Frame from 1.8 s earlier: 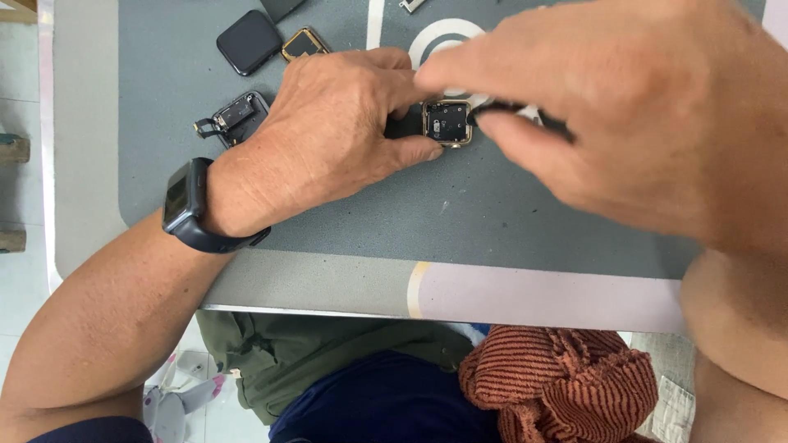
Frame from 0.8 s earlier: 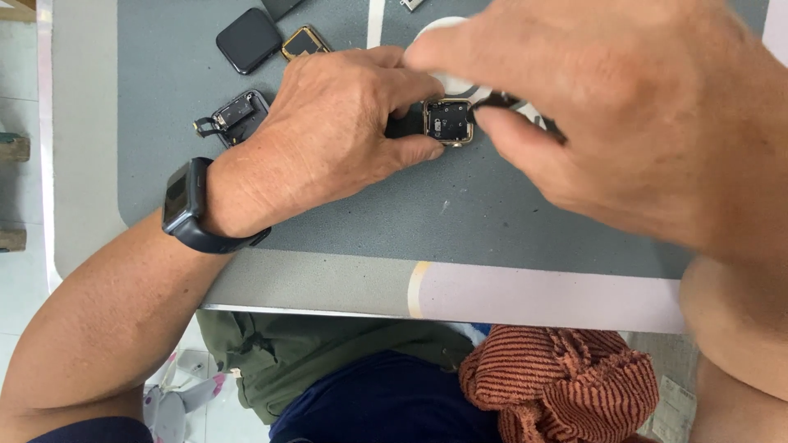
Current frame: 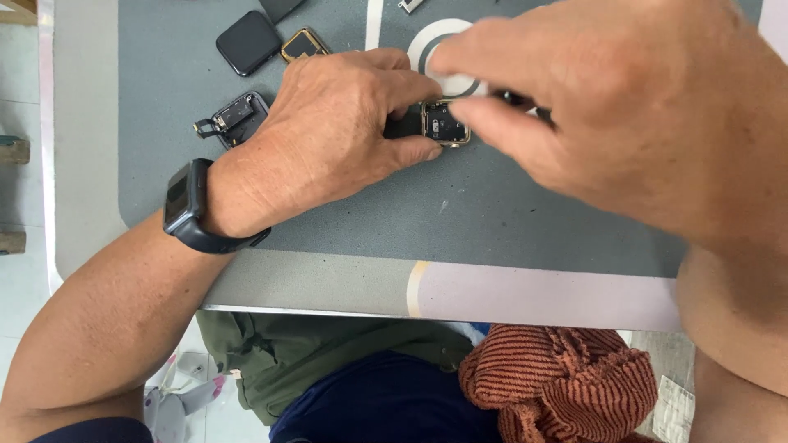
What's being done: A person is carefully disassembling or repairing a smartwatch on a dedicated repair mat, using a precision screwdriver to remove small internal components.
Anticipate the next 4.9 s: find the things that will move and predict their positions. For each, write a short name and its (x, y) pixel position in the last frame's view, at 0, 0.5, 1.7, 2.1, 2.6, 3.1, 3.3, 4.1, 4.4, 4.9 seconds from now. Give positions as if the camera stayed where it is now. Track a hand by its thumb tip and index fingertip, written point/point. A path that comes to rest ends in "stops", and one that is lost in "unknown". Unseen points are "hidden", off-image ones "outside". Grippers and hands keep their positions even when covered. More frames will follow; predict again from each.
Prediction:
black precision screwdriver: (522, 103) (525, 122) (519, 127) (526, 109) (524, 116) (537, 97) (524, 121) (539, 93) (526, 103) (528, 115)
left hand: (433, 146)/(430, 105) (431, 148)/(436, 107) (434, 144)/(388, 128) (433, 146)/(419, 115) (433, 148)/(421, 115) (433, 147)/(434, 103) (433, 145)/(414, 119) (432, 147)/(430, 103) (432, 144)/(425, 108) (431, 145)/(422, 110)
right hand: (497, 104)/(413, 110) (503, 106)/(453, 85) (496, 107)/(418, 92) (487, 106)/(446, 85) (503, 108)/(428, 78) (487, 103)/(458, 79) (502, 109)/(434, 97) (486, 95)/(459, 63) (494, 105)/(443, 65) (498, 102)/(432, 71)

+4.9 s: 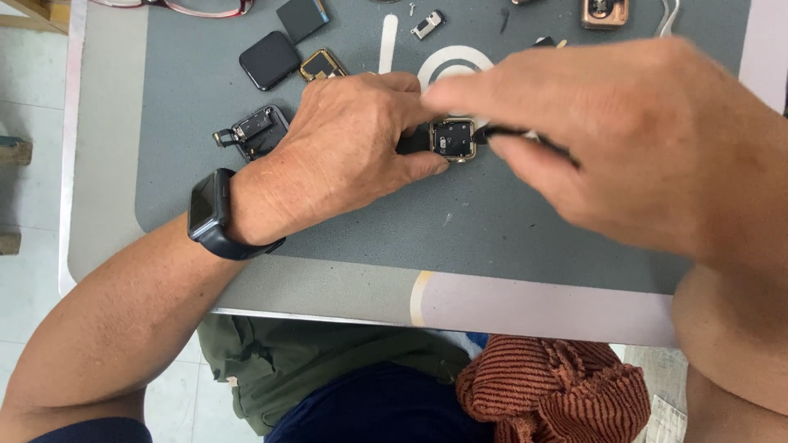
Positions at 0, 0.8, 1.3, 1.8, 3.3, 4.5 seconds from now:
black precision screwdriver: (529, 135) (520, 139) (531, 118) (529, 144) (533, 128) (527, 142)
left hand: (436, 160)/(429, 128) (441, 156)/(423, 133) (439, 161)/(432, 128) (439, 160)/(426, 131) (451, 166)/(448, 115) (444, 168)/(441, 127)
right hand: (503, 123)/(444, 93) (498, 115)/(419, 86) (482, 104)/(459, 95) (504, 130)/(433, 101) (502, 128)/(460, 100) (506, 133)/(463, 110)

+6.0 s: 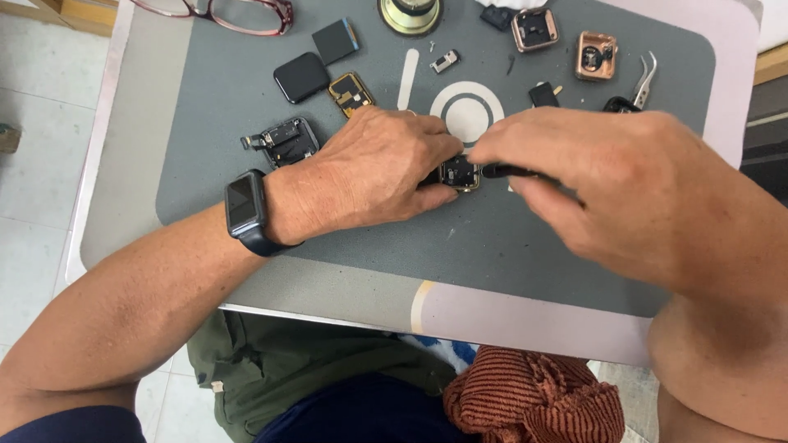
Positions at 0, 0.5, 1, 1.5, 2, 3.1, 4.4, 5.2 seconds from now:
black precision screwdriver: (527, 174) (537, 155) (526, 173) (540, 144) (530, 141) (547, 173) (563, 162) (553, 160)
open gold smartwatch case with black internals: (459, 172) (460, 172) (460, 172) (462, 168) (473, 164) stops
left hand: (451, 192)/(432, 167) (450, 193)/(430, 164) (448, 193)/(442, 153) (451, 189)/(435, 160) (466, 184)/(452, 157) (469, 197)/(455, 160) (468, 191)/(471, 143) (467, 191)/(449, 161)
right hand: (519, 170)/(489, 163) (496, 154)/(473, 129) (516, 171)/(463, 135) (507, 146)/(484, 116) (518, 149)/(489, 82) (530, 169)/(542, 128) (542, 150)/(534, 126) (542, 154)/(554, 102)

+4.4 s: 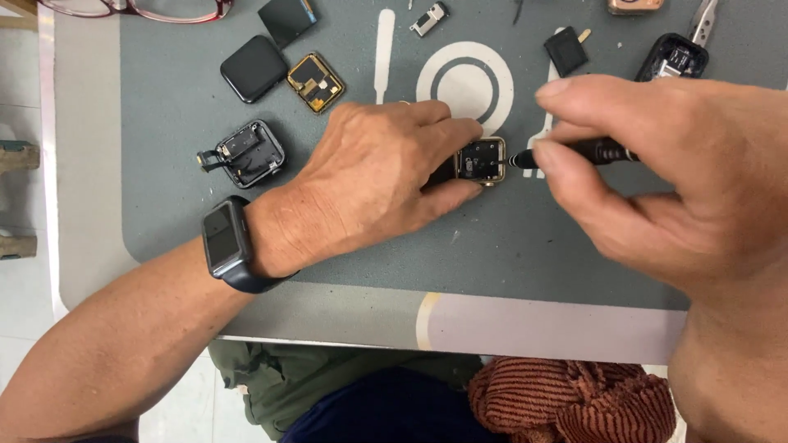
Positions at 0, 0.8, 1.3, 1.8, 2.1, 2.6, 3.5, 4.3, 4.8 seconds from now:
black precision screwdriver: (591, 151) (577, 152) (582, 151) (565, 161) (568, 158) (580, 165) (536, 198) hidden hidden
open gold smartwatch case with black internals: (481, 160) (479, 159) (479, 156) (477, 158) (475, 159) (479, 160) (476, 158) (469, 162) (465, 165)
left hand: (472, 187)/(472, 127) (471, 187)/(447, 152) (471, 184)/(438, 157) (470, 184)/(438, 154) (469, 184)/(440, 153) (471, 186)/(462, 132) (438, 178)/(464, 134) (464, 176)/(436, 157) (468, 177)/(446, 153)
right hand: (562, 136)/(549, 104) (563, 141)/(575, 73) (568, 131)/(589, 76) (554, 163)/(527, 105) (551, 151)/(543, 89) (551, 147)/(545, 124) (508, 177)/(473, 170) (555, 145)/(517, 129) (540, 153)/(517, 137)

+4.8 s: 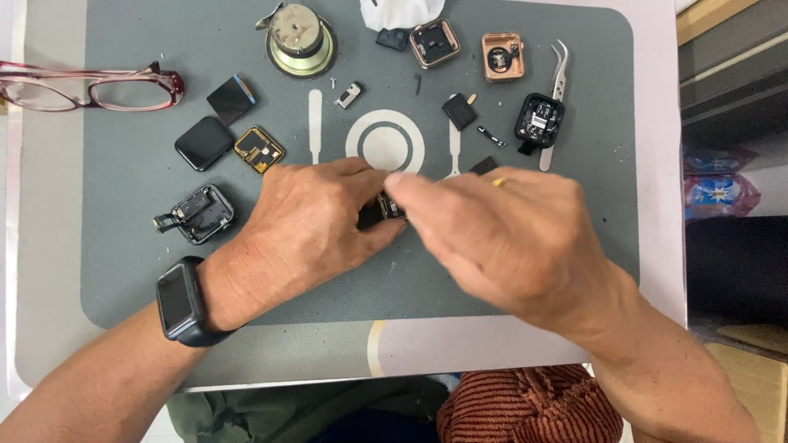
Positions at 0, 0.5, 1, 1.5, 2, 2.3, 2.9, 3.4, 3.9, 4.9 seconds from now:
black precision screwdriver: hidden hidden hidden (447, 153) (440, 154) (442, 173) (434, 174) (439, 171) (429, 179) (457, 173)
open gold smartwatch case with black internals: (393, 204) (405, 200) (401, 204) (399, 180) stops
left hand: (396, 214)/(376, 196) (398, 215)/(373, 197) (400, 216)/(369, 200) (397, 201)/(367, 176) (396, 202)/(373, 169) (398, 203)/(374, 170) (397, 203)/(374, 175) (395, 204)/(374, 174) (393, 204)/(376, 173) (395, 205)/(368, 175)
right hand: (427, 190)/(400, 180) (445, 184)/(408, 171) (409, 185)/(423, 196) (427, 149)/(427, 156) (432, 152)/(383, 134) (419, 165)/(361, 132) (420, 173)/(370, 137) (410, 173)/(394, 157) (431, 176)/(358, 136) (427, 163)/(423, 170)

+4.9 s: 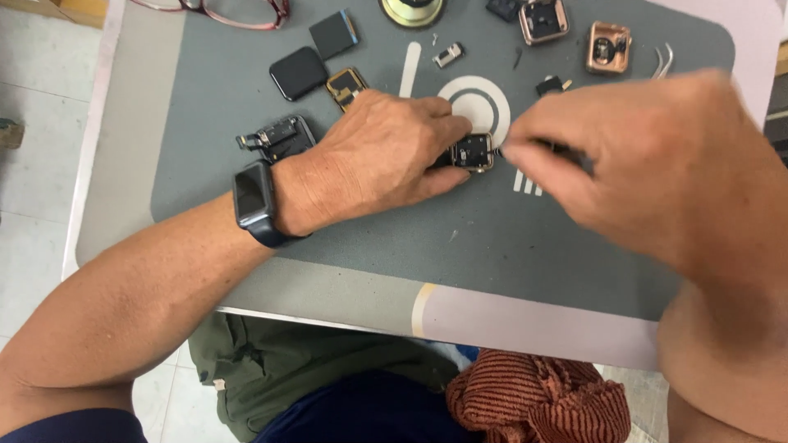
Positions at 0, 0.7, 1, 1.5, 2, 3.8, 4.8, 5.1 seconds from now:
black precision screwdriver: (554, 149) (557, 131) (558, 133) (557, 136) (556, 131) (548, 126) stops
left hand: (462, 175)/(442, 140) (461, 174)/(442, 140) (460, 176)/(440, 137) (464, 153)/(432, 155) (458, 145)/(430, 151) (457, 179)/(437, 142) stops
right hand: (523, 134)/(519, 140) (506, 127)/(505, 114) (508, 119)/(494, 105) (532, 135)/(499, 89) (545, 135)/(508, 80) (516, 108)/(532, 117) (523, 125)/(489, 91) (531, 136)/(492, 96)

